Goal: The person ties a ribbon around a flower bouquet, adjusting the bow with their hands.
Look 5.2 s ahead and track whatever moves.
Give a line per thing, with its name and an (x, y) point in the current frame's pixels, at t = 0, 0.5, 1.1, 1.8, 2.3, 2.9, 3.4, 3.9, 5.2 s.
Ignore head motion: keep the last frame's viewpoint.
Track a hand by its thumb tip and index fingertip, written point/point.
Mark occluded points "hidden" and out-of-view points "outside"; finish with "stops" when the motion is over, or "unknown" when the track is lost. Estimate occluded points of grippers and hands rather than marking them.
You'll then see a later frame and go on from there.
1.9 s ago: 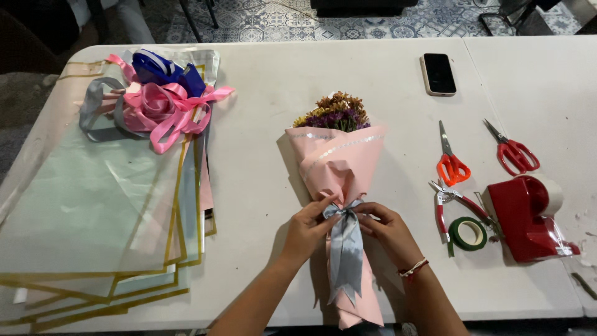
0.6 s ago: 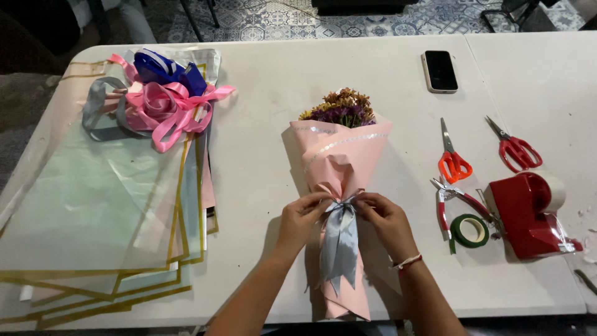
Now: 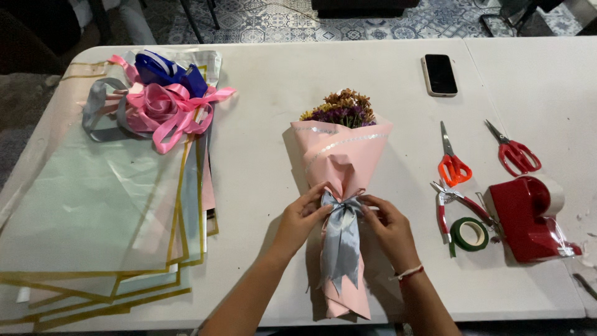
pink-wrapped flower bouquet with silver ribbon bow: (341, 183) (343, 185) (341, 186) (356, 94) (350, 86) (341, 107) (346, 100) (348, 105) (344, 108)
left hand: (333, 210)/(326, 185) (353, 268)/(358, 251) (327, 206)/(311, 197) (339, 165)/(338, 122) (339, 151)/(333, 125) (338, 173)/(327, 140) (347, 159)/(334, 138) (349, 169)/(351, 154) (343, 162)/(342, 151)
right hand: (360, 211)/(360, 197) (363, 236)/(363, 220) (348, 221)/(350, 217) (342, 164)/(358, 124) (358, 151)/(359, 120) (380, 80)/(376, 64) (328, 71)/(378, 72) (370, 102)/(361, 75) (457, 85)/(424, 40)

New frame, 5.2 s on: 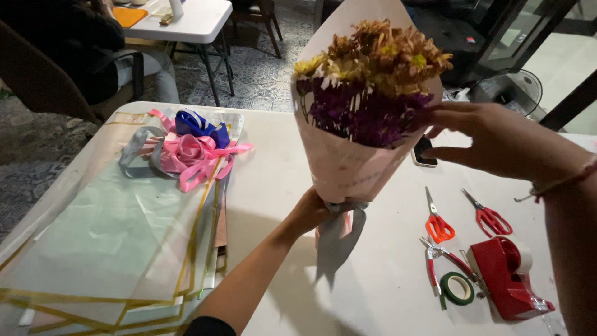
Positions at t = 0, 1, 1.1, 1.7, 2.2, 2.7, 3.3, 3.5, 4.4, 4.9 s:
pink-wrapped flower bouquet with silver ribbon bow: (354, 164) (345, 147) (344, 146) (359, 142) (353, 140) (356, 139) (359, 137) (366, 135) (332, 137) (324, 137)
left hand: (351, 206)/(350, 198) (339, 202)/(340, 182) (338, 203)/(340, 181) (341, 189)/(338, 185) (333, 184)/(326, 183) (338, 200)/(327, 196) (351, 220)/(346, 223) (339, 208)/(332, 217) (335, 201)/(336, 177) (338, 202)/(332, 170)
right hand: (434, 154)/(411, 124) (346, 227)/(344, 193) (336, 234)/(338, 196) (337, 218)/(355, 186) (331, 220)/(347, 187) (332, 220)/(347, 188) (330, 219)/(342, 183) (335, 216)/(345, 182) (373, 200)/(362, 189) (352, 210)/(348, 195)

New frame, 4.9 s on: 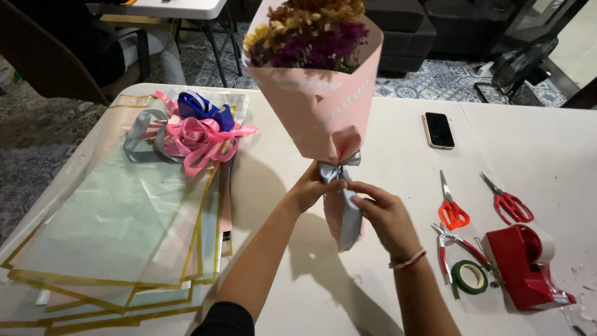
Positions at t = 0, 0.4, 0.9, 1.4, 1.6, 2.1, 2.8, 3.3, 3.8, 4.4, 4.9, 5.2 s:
pink-wrapped flower bouquet with silver ribbon bow: (328, 118) (328, 117) (317, 122) (320, 127) (316, 125) (329, 124) (323, 120) (326, 115) (332, 126) (335, 118) (294, 101) (282, 98)
left hand: (342, 187)/(336, 153) (350, 191)/(340, 155) (345, 180)/(340, 164) (351, 181)/(351, 172) (346, 183)/(339, 166) (346, 199)/(342, 168) (340, 195)/(334, 166) (338, 178)/(334, 167) (341, 197)/(338, 176) (346, 181)/(341, 171) (327, 144)/(318, 145) (319, 137)/(311, 141)
right hand: (355, 197)/(351, 181) (349, 185)/(349, 170) (341, 177)/(334, 171) (331, 177)/(328, 173) (340, 185)/(336, 177) (363, 176)/(360, 168) (337, 210)/(355, 198) (341, 208)/(358, 193) (340, 216)/(346, 196) (357, 205)/(326, 208) (356, 235)/(369, 219) (367, 223)/(365, 216)

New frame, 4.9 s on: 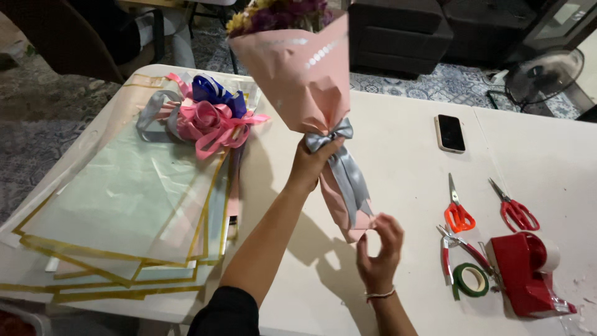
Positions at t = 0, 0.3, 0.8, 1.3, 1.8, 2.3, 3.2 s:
pink-wrapped flower bouquet with silver ribbon bow: (312, 95) (300, 91) (303, 95) (324, 100) (386, 120) (387, 115) (395, 108)
left hand: (342, 141)/(332, 142) (334, 134)/(326, 137) (340, 141)/(325, 132) (350, 155)/(336, 142) (358, 182)/(353, 152) (355, 156)/(357, 151) (366, 126)/(346, 65)
right hand: (363, 235)/(378, 220) (376, 224)/(373, 217) (325, 184)/(359, 145) (328, 194)/(360, 149) (335, 193)/(334, 175) (346, 185)/(345, 171) (353, 158)/(357, 137)

